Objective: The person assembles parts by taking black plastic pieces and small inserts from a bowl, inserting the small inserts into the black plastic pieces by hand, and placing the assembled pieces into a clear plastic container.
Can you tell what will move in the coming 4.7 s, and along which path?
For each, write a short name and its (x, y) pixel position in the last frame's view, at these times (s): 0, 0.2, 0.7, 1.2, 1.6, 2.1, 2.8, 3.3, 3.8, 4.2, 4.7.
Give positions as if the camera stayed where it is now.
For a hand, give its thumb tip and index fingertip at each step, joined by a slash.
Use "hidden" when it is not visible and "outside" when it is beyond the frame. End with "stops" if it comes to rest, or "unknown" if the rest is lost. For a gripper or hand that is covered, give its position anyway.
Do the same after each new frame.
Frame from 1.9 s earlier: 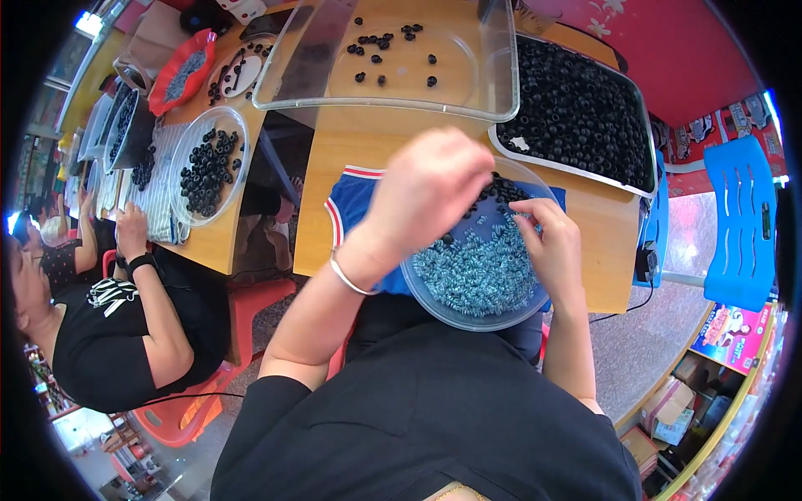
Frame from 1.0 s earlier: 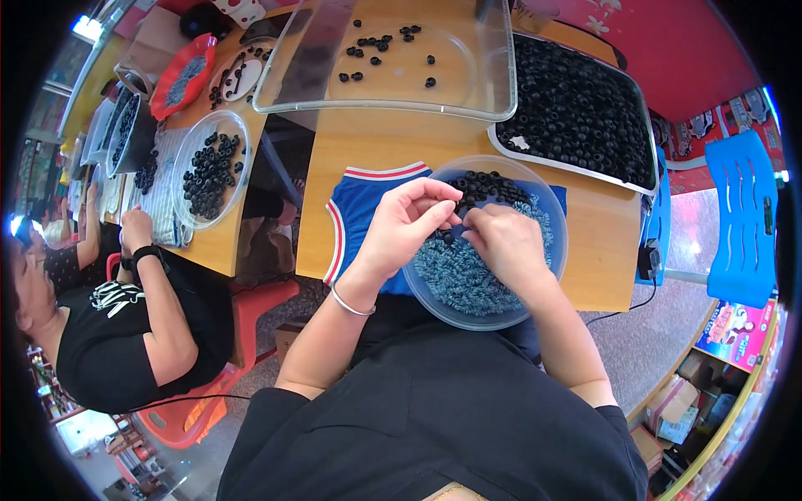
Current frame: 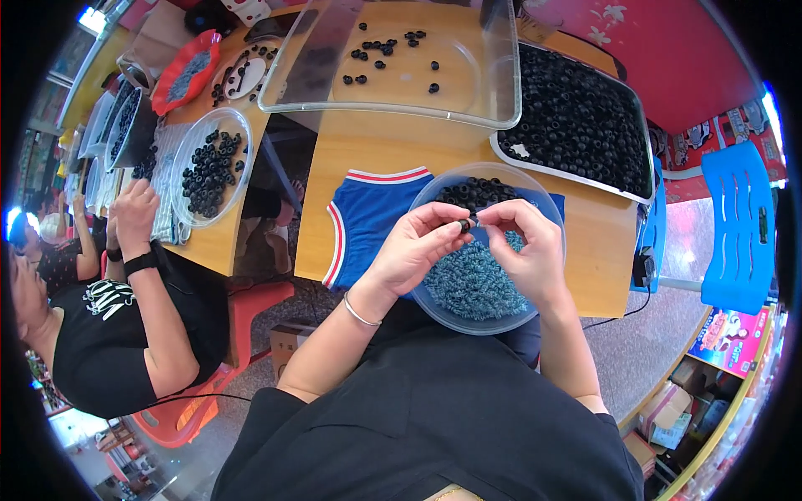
black plastic piece: (465, 225) (472, 229) (468, 231) (468, 232) (474, 233) (478, 237) (477, 244) (474, 255) (432, 67) hidden hidden
left hand: (456, 223)/(467, 211) (465, 225)/(475, 213) (465, 227)/(473, 216) (460, 225)/(475, 216) (463, 223)/(482, 214) (466, 228)/(483, 217) (468, 233)/(476, 227) (474, 243)/(474, 211) (440, 95)/(434, 82) (465, 214)/(471, 199) (461, 217)/(464, 211)
right hand: (495, 225)/(489, 213) (490, 228)/(487, 216) (517, 208)/(518, 201) (509, 210)/(506, 194) (501, 237)/(495, 220) (493, 243)/(496, 234) (485, 256)/(490, 240) (477, 262)/(478, 240) (515, 228)/(526, 186) (487, 223)/(483, 207) (487, 212)/(489, 201)

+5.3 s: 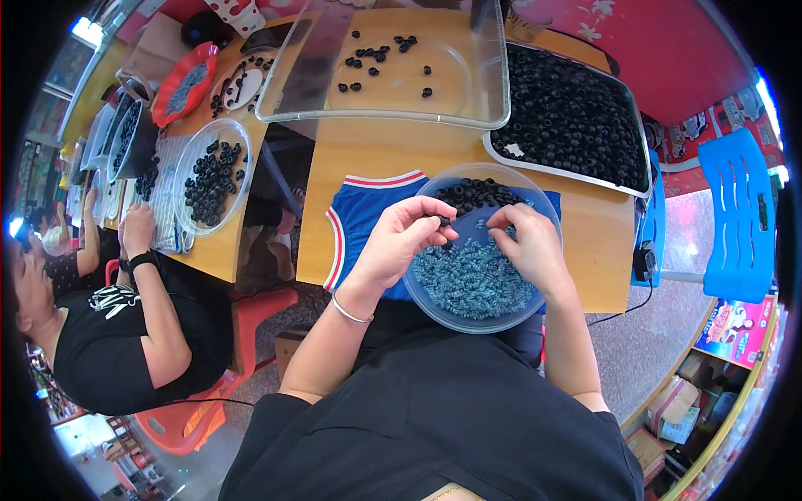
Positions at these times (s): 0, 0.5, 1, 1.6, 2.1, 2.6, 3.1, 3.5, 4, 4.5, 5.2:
black plastic piece: (444, 222) (449, 231) hidden hidden (430, 229) (450, 246) (461, 244) (464, 243) (466, 235) stops
small translucent blue insert: hidden hidden hidden (485, 226) (496, 221) (468, 241) hidden hidden hidden hidden hidden
left hand: (440, 217)/(454, 208) (444, 222)/(454, 217) (498, 255)/(486, 239) (476, 239)/(471, 245) (424, 207)/(435, 214) (441, 223)/(451, 229) (455, 225)/(464, 228) (453, 228)/(462, 222) (457, 230)/(464, 219) unknown
right hand: (498, 230)/(497, 223) (500, 223)/(495, 214) (497, 230)/(487, 227) (498, 236)/(495, 228) (503, 225)/(501, 218) (477, 243)/(480, 231) (471, 248)/(477, 239) (473, 246)/(470, 233) (525, 220)/(517, 208) (523, 230)/(507, 221) (507, 236)/(498, 221)

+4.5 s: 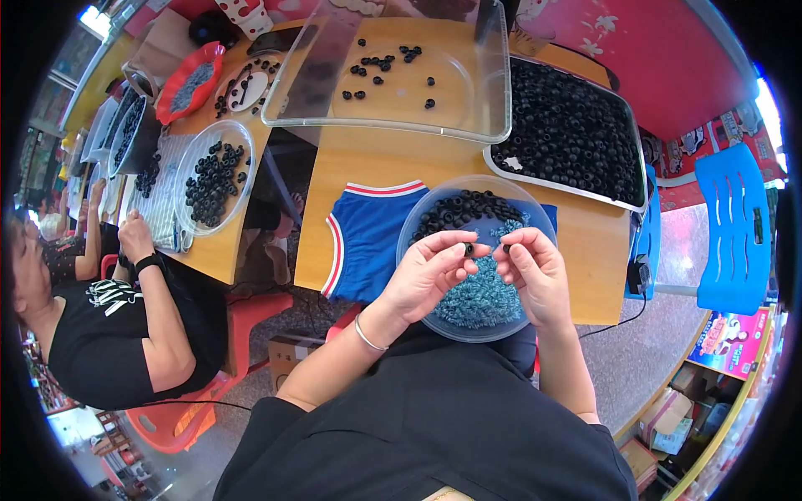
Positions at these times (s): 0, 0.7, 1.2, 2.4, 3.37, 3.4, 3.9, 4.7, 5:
black plastic piece: (462, 247) (463, 248) (468, 256) (468, 253) (469, 264) (469, 263) (467, 260) (462, 287) (464, 284)
black plastic piece: (506, 249) (499, 247) (476, 259) hidden hidden hidden hidden hidden hidden
right hand: (519, 242)/(503, 233) (503, 248)/(494, 233) (483, 263)/(482, 251) (480, 263)/(487, 257) (476, 263)/(487, 262) (476, 264)/(488, 263) (474, 271)/(487, 266) (465, 292)/(465, 270) (464, 289)/(466, 271)

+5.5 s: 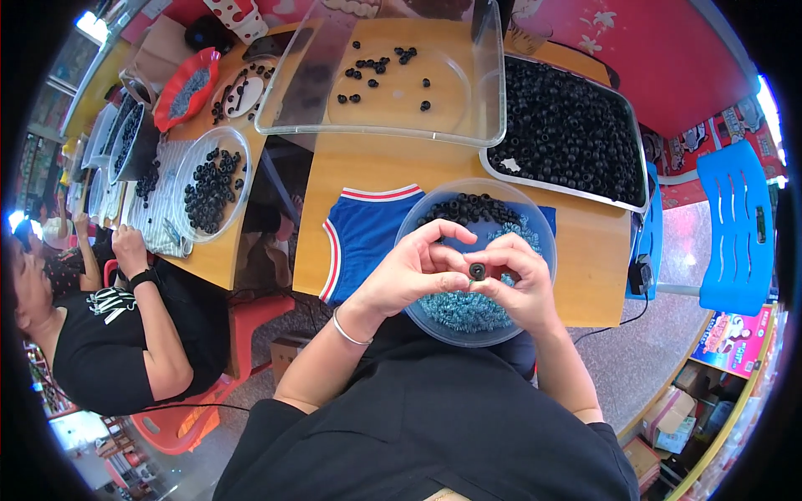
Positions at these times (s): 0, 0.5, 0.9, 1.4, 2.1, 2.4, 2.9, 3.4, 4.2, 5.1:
black plastic piece: (477, 271) (483, 270) (420, 195) (341, 110) stops
left hand: (469, 277)/(474, 237) (475, 271)/(476, 238) (451, 182)/(447, 168) (458, 234)/(461, 219) (440, 247)/(451, 234) (445, 241)/(452, 236) (415, 224)/(429, 225) (413, 225)/(421, 221) (463, 262)/(463, 244) (461, 252)/(454, 252)
right hand: (472, 285)/(473, 259) (476, 285)/(476, 254) (503, 260)/(505, 215) (495, 224)/(488, 214) (494, 226)/(491, 214) (502, 220)/(505, 213) (458, 267)/(457, 260) (463, 249)/(457, 242) (471, 252)/(469, 246) (483, 253)/(482, 246)

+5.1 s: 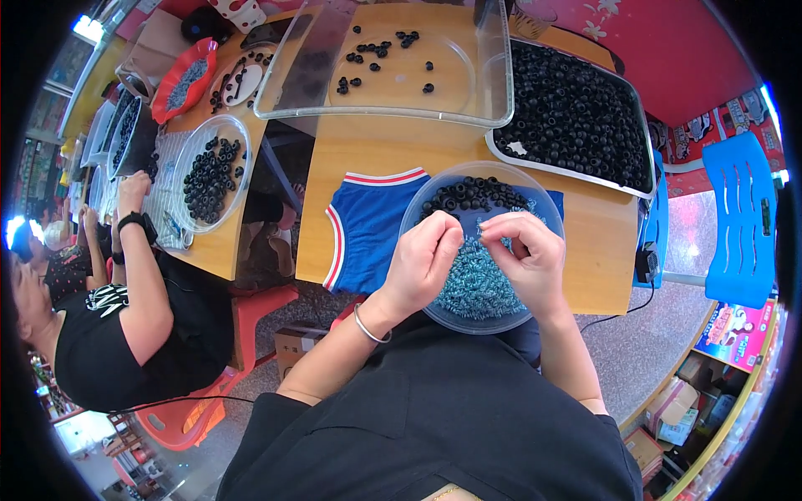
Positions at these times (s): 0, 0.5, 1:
small translucent blue insert: (480, 230) (511, 218) (501, 224)
left hand: (469, 236)/(461, 236) (464, 226)/(463, 222) (449, 224)/(471, 226)
right hand: (491, 237)/(491, 230) (518, 222)/(520, 213) (507, 230)/(509, 219)

